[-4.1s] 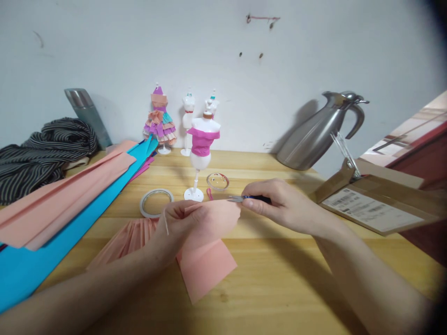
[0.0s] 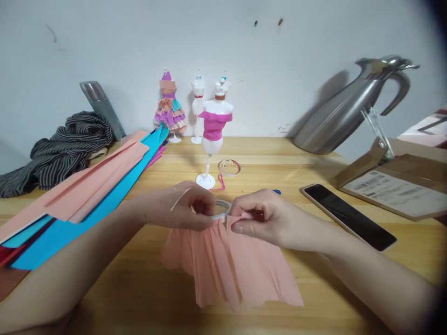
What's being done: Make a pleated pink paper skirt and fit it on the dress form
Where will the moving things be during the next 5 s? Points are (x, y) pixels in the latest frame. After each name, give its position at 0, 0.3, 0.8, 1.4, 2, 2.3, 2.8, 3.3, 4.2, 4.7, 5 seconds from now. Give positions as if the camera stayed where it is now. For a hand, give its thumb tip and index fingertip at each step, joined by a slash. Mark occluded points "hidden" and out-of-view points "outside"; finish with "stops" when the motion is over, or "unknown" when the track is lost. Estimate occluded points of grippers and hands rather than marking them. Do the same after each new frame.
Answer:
pink crepe paper sheet: (257, 266) (257, 265) (254, 268) (248, 264) (244, 257) (251, 261) (252, 258) (256, 259) (247, 257) (249, 258) (243, 260)
pleated pink paper skirt: (197, 262) (194, 262) (194, 261) (192, 257) (193, 250) (193, 252) (192, 248) (192, 245) (191, 249) (191, 253) (187, 256)
white tape roll: (219, 208) (217, 211) (219, 211) (217, 209) (216, 204) (216, 205) (215, 201) (215, 200) (211, 199) (216, 208) (215, 214)
left hand: (209, 222)/(198, 223) (209, 225)/(198, 226) (210, 225)/(200, 225) (209, 222)/(197, 223) (204, 220)/(196, 216) (206, 221)/(196, 217) (202, 213)/(195, 210) (202, 215)/(196, 211) (203, 215)/(200, 213) (208, 219)/(202, 220) (208, 226)/(200, 224)
right hand: (228, 227)/(239, 231) (229, 228)/(241, 231) (229, 227)/(235, 235) (227, 221)/(243, 229) (224, 218)/(239, 225) (224, 220)/(241, 224) (227, 213)/(238, 223) (225, 214)/(238, 220) (227, 210)/(242, 214) (224, 216)/(238, 217) (224, 222)/(236, 220)

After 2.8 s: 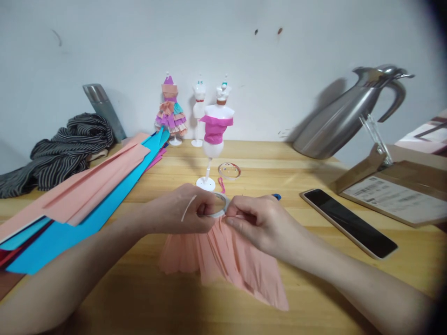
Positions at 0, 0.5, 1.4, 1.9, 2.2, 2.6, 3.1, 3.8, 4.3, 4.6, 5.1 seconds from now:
pink crepe paper sheet: (253, 264) (257, 264) (248, 263) (250, 264) (244, 265) (246, 266) (244, 257) (255, 257) stops
pleated pink paper skirt: (193, 253) (193, 251) (193, 255) (193, 258) (188, 262) (190, 265) (193, 254) (195, 247) (197, 249) stops
white tape roll: (216, 205) (216, 204) (212, 203) (217, 212) (216, 218) (219, 217) (218, 213) (212, 201) (214, 203) stops
left hand: (202, 217)/(196, 214) (203, 219)/(196, 215) (204, 219)/(200, 217) (208, 223)/(202, 224) (209, 230)/(200, 228) (218, 232)/(201, 231) (217, 218)/(199, 216) (205, 215)/(195, 207) (208, 216)/(198, 211) (215, 218)/(203, 223) (217, 217)/(201, 217)
right hand: (228, 218)/(239, 228) (225, 218)/(238, 225) (227, 214)/(243, 218) (224, 220)/(239, 222) (224, 226)/(237, 225) (224, 225)/(237, 224) (221, 219)/(237, 219) (228, 214)/(245, 219) (228, 224)/(233, 231) (227, 219)/(235, 230) (227, 217)/(237, 230)

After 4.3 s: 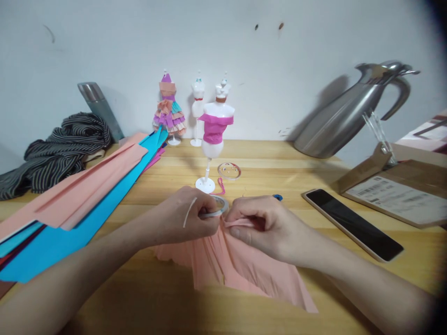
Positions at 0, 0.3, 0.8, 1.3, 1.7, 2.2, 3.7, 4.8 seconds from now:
pink crepe paper sheet: (258, 270) (257, 267) (258, 269) (260, 265) (254, 266) (252, 267) (259, 261) (258, 264)
pleated pink paper skirt: (196, 256) (195, 256) (197, 257) (195, 255) (195, 260) (193, 271) (193, 260) (190, 267)
white tape roll: (214, 207) (215, 206) (216, 206) (214, 207) (213, 210) (219, 210) (219, 211) (224, 221)
left hand: (207, 221)/(196, 216) (214, 222)/(202, 227) (217, 221)/(199, 222) (222, 232)/(201, 226) (226, 241)/(203, 225) (225, 226)/(202, 225) (208, 231)/(197, 219) (224, 225)/(201, 223)
right hand: (228, 229)/(233, 237) (227, 223)/(235, 235) (227, 221)/(238, 235) (228, 219)/(237, 233) (230, 218)/(234, 230) (231, 221)/(236, 233) (239, 222)/(253, 228) (231, 221)/(249, 230)

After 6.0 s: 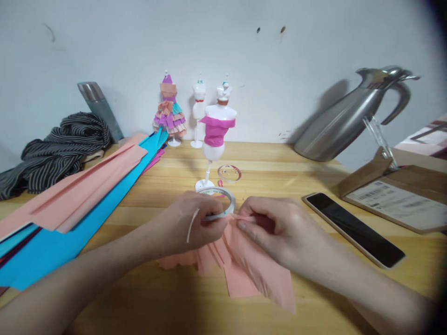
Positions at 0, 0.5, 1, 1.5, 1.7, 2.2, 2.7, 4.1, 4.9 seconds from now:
pink crepe paper sheet: (258, 264) (260, 268) (241, 238) (233, 253) (235, 254) (237, 240) (239, 243) (240, 242) (243, 255)
pleated pink paper skirt: (197, 257) (201, 256) (194, 250) (166, 249) (170, 247) (174, 235) (187, 238) (189, 246) (192, 241)
white tape roll: (217, 203) (218, 202) (212, 202) (196, 204) (198, 204) (200, 193) (208, 193) (213, 195) (204, 186)
left hand: (217, 219)/(203, 219) (219, 217)/(202, 222) (204, 217)/(191, 214) (184, 213)/(169, 207) (190, 212)/(175, 205) (195, 205)/(181, 207) (199, 206)/(188, 205) (203, 206)/(195, 213) (202, 198)/(191, 210)
right hand: (241, 217)/(250, 232) (240, 223)/(246, 237) (248, 224)/(259, 228) (257, 249)/(246, 241) (225, 228)/(228, 223) (220, 207)/(232, 211) (223, 210)/(234, 213) (226, 203)/(221, 200) (221, 209)/(223, 218)

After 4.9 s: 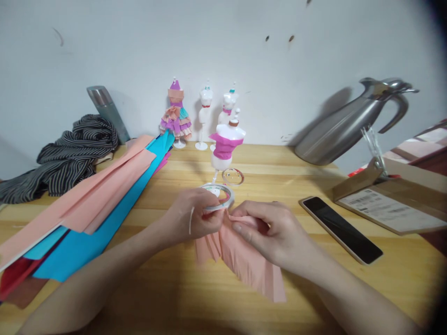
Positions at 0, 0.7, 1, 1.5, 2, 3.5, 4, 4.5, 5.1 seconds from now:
pink crepe paper sheet: (251, 259) (249, 254) (250, 253) (252, 255) (249, 251) (223, 237) (223, 247) (221, 264) (233, 242)
pleated pink paper skirt: (208, 246) (212, 247) (213, 246) (213, 246) (215, 244) (195, 239) (193, 244) (187, 256) (191, 235)
white tape roll: (217, 197) (219, 199) (220, 198) (222, 200) (221, 200) (197, 193) (202, 198) (219, 215) (210, 198)
left hand: (215, 208)/(206, 219) (218, 210)/(205, 219) (223, 212)/(205, 221) (227, 217)/(210, 227) (229, 217)/(208, 223) (208, 198)/(193, 208) (210, 206)/(184, 211) (212, 224)/(193, 232) (207, 209)/(187, 216)
right hand: (233, 220)/(234, 227) (233, 214)/(237, 227) (234, 212)/(243, 227) (235, 215)/(243, 229) (232, 213)/(247, 226) (249, 253)/(237, 268) (251, 246)/(242, 242) (237, 196)/(216, 191) (229, 212)/(240, 218)

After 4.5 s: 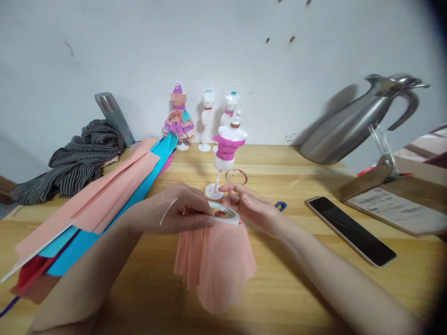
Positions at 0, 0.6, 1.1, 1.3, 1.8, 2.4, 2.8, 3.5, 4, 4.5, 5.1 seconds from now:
pink crepe paper sheet: (225, 262) (237, 241) (248, 250) (248, 249) (249, 250) (248, 244) (254, 253) (249, 246) (250, 256) (253, 246) (249, 252)
pleated pink paper skirt: (191, 254) (195, 234) (203, 239) (204, 236) (208, 240) (206, 236) (206, 238) (207, 238) (211, 241) (207, 236) (214, 240)
white tape roll: (222, 214) (213, 198) (217, 200) (217, 197) (221, 197) (218, 194) (219, 195) (217, 196) (220, 197) (217, 195) (220, 197)
left hand: (216, 223)/(197, 231) (210, 209)/(191, 215) (219, 213)/(204, 221) (221, 211)/(207, 220) (224, 212)/(210, 222) (221, 209)/(203, 218) (221, 209)/(206, 218) (220, 208)/(203, 218) (224, 212)/(205, 223) (221, 210)/(209, 219) (226, 213)/(210, 224)
right hand: (240, 196)/(220, 191) (232, 211)/(243, 218) (230, 223)/(234, 233) (229, 223)/(229, 230) (233, 215)/(236, 225) (234, 216)/(248, 228) (233, 225)/(256, 227) (236, 214)/(242, 223) (234, 219)/(239, 230) (237, 217)/(242, 225) (235, 222)/(240, 234)

